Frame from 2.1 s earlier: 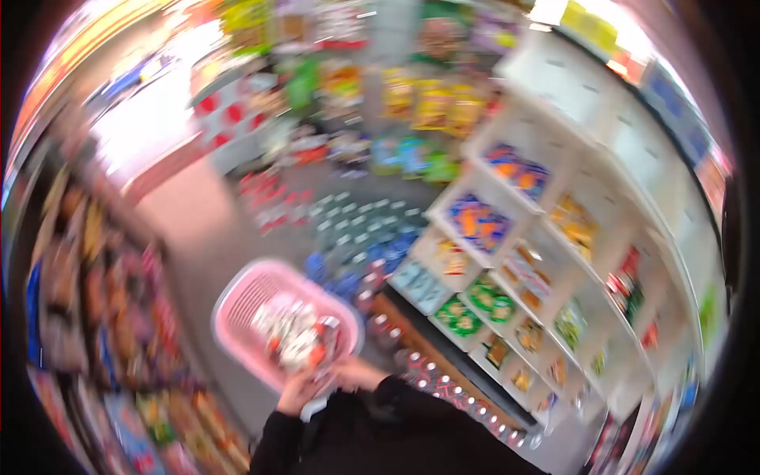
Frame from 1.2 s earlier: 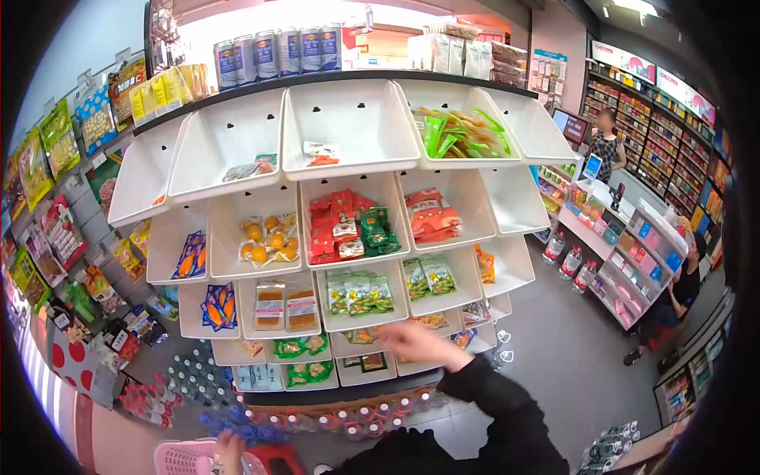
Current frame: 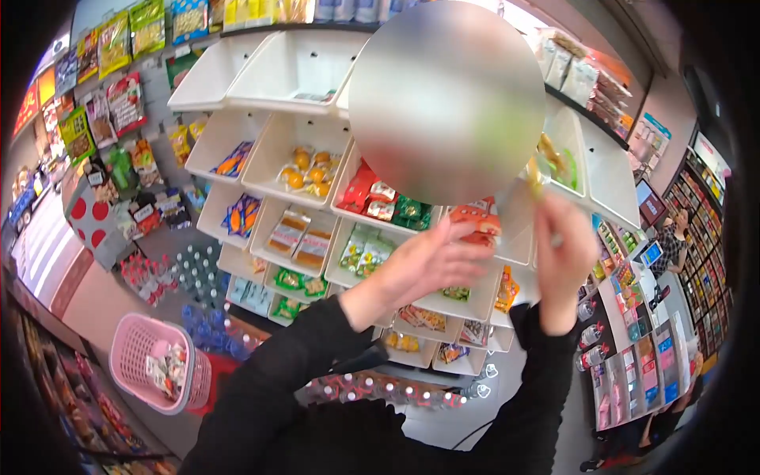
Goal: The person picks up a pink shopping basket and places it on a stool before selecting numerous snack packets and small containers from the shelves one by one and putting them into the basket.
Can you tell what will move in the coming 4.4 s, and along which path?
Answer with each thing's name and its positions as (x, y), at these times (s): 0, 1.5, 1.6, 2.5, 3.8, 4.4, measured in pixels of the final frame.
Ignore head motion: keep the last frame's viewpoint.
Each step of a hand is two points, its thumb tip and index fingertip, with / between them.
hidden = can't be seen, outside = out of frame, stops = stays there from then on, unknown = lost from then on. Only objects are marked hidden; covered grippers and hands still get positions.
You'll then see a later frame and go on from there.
clear green-edged snack packet: hidden hidden hidden (513, 184) (168, 368) hidden

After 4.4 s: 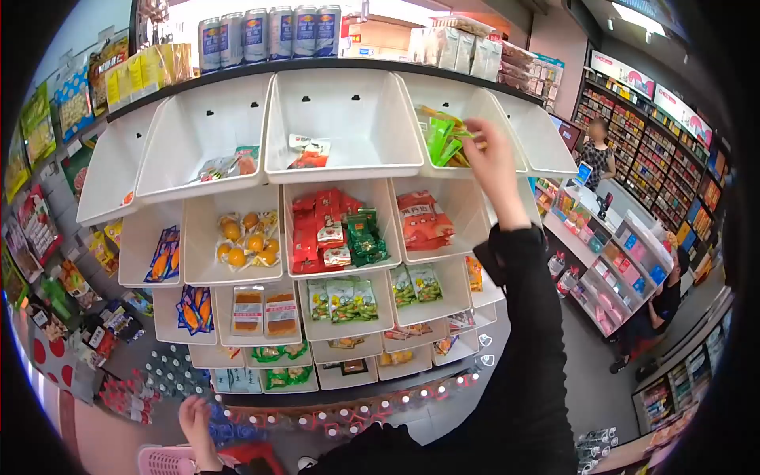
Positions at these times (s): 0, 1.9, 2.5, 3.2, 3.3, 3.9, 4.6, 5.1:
clear green-edged snack packet: (452, 134) outside outside outside outside outside hidden hidden
clear green-edged snack packet: hidden hidden hidden (438, 135) (451, 120) (277, 362) outside (206, 470)
left hand: (199, 407)/(194, 399) outside (195, 473)/(191, 469) (242, 420)/(239, 409) (253, 418)/(251, 405) (275, 413)/(282, 381) outside (183, 451)/(178, 447)
right hand: (463, 143)/(466, 124) outside (362, 302)/(359, 284) (445, 117)/(450, 108) (477, 104)/(485, 97) (313, 360)/(320, 356) outside/(239, 473) (349, 310)/(347, 288)

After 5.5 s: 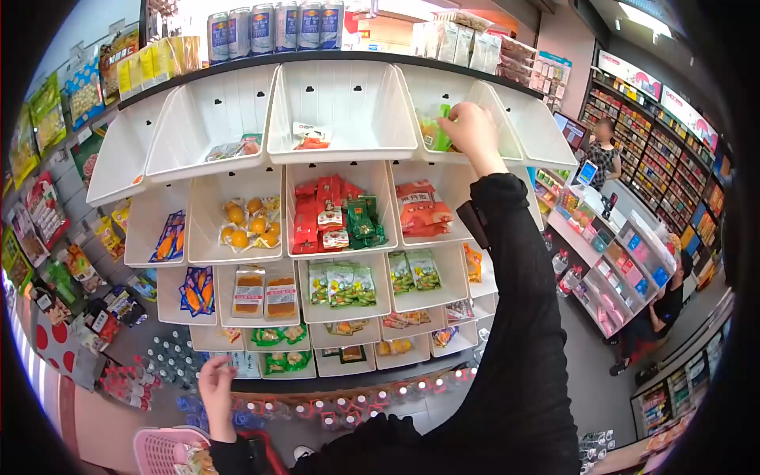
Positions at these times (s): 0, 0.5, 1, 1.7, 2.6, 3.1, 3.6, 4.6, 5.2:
clear green-edged snack packet: (441, 127) (404, 149) (184, 415) (198, 461) hidden hidden hidden hidden hidden
clear green-edged snack packet: hidden hidden hidden hidden (446, 124) (477, 100) (248, 344) (194, 467) hidden
left hand: (225, 370)/(224, 360) (297, 356)/(307, 342) (189, 426)/(187, 416) (188, 463)/(184, 458) (286, 363)/(289, 350) (339, 359)/(344, 346) (262, 364)/(270, 349) (188, 474)/(191, 470) (223, 369)/(223, 359)
right hand: (448, 117)/(460, 112) (487, 153)/(480, 137) (214, 415)/(212, 411) (241, 428)/(241, 423) (456, 122)/(457, 110) (515, 108)/(517, 99) (306, 379)/(290, 373) (240, 433)/(238, 428) (465, 191)/(464, 175)

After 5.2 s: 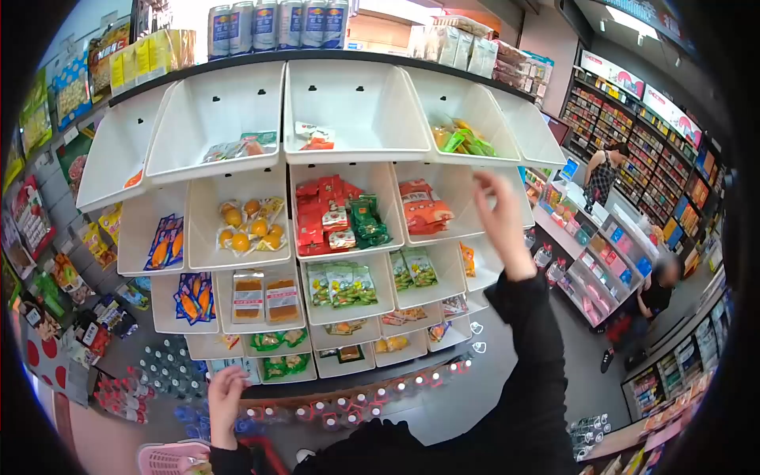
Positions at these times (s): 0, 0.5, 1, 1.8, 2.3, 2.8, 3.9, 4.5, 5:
clear green-edged snack packet: hidden (466, 136) (523, 176) (202, 443) outside hidden hidden hidden hidden
clear green-edged snack packet: hidden hidden hidden hidden hidden hidden (517, 138) (294, 343) outside
left hand: (237, 379)/(235, 369) (375, 292)/(378, 278) (485, 201)/(492, 200) (211, 448)/(205, 438) outside (172, 459)/(172, 455) (439, 250)/(443, 235) (304, 367)/(295, 342) outside/(209, 474)
right hand: (478, 191)/(476, 177) (492, 139)/(488, 134) (547, 202)/(546, 181) (227, 434)/(223, 429) outside/(223, 474) (291, 371)/(283, 357) (534, 144)/(532, 137) (334, 376)/(321, 352) (220, 469)/(219, 466)

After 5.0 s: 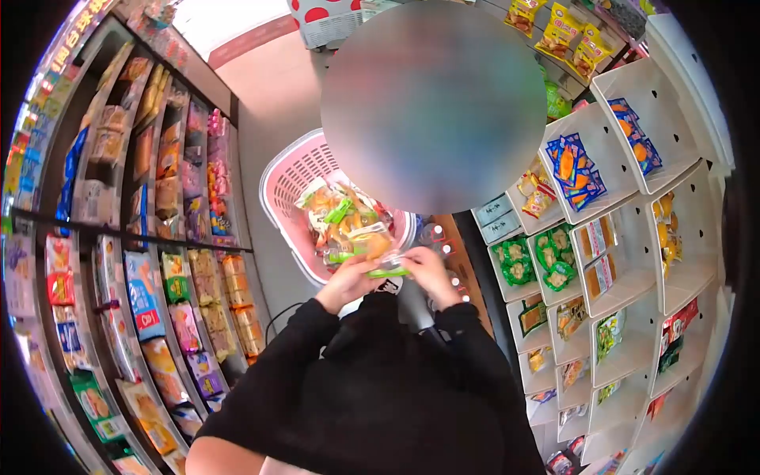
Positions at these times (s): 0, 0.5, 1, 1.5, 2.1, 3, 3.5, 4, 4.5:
clear green-edged snack packet: (376, 246) (350, 207) hidden hidden hidden hidden hidden hidden hidden
clear green-edged snack packet: hidden hidden hidden hidden hidden (362, 231) (353, 214) hidden hidden
left hand: (378, 262)/(386, 251) (347, 204)/(354, 193) (465, 194)/(467, 185) (616, 335)/(622, 332) (622, 418)/(627, 412) (363, 240)/(369, 229) (344, 200)/(353, 199) (590, 310)/(595, 305) (602, 372)/(607, 368)
right hand: (402, 262)/(403, 257) (444, 292)/(448, 280) (618, 396)/(629, 385) unknown

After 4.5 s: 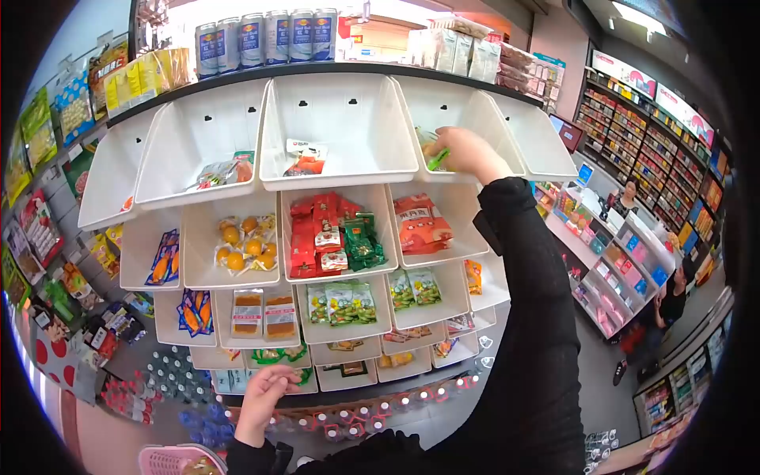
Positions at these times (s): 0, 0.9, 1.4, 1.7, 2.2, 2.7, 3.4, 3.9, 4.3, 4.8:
clear green-edged snack packet: (433, 150) (388, 328) (212, 441) outside outside hidden hidden hidden hidden hidden
clear green-edged snack packet: hidden hidden hidden hidden hidden hidden hidden (516, 174) (258, 377) outside
left hand: (285, 381)/(289, 371) (386, 354)/(390, 325) (219, 453)/(210, 437) outside outside (180, 436)/(178, 428) (342, 311)/(349, 298) (418, 288)/(426, 270) (258, 383)/(267, 370) outside/(202, 473)
right hand: (447, 154)/(432, 147) (415, 394)/(411, 384) (241, 444)/(237, 439) outside/(200, 472) (230, 457)/(227, 450) (335, 360)/(327, 341) (449, 157)/(454, 147) (531, 145)/(526, 132) (294, 408)/(276, 393) (207, 469)/(209, 468)

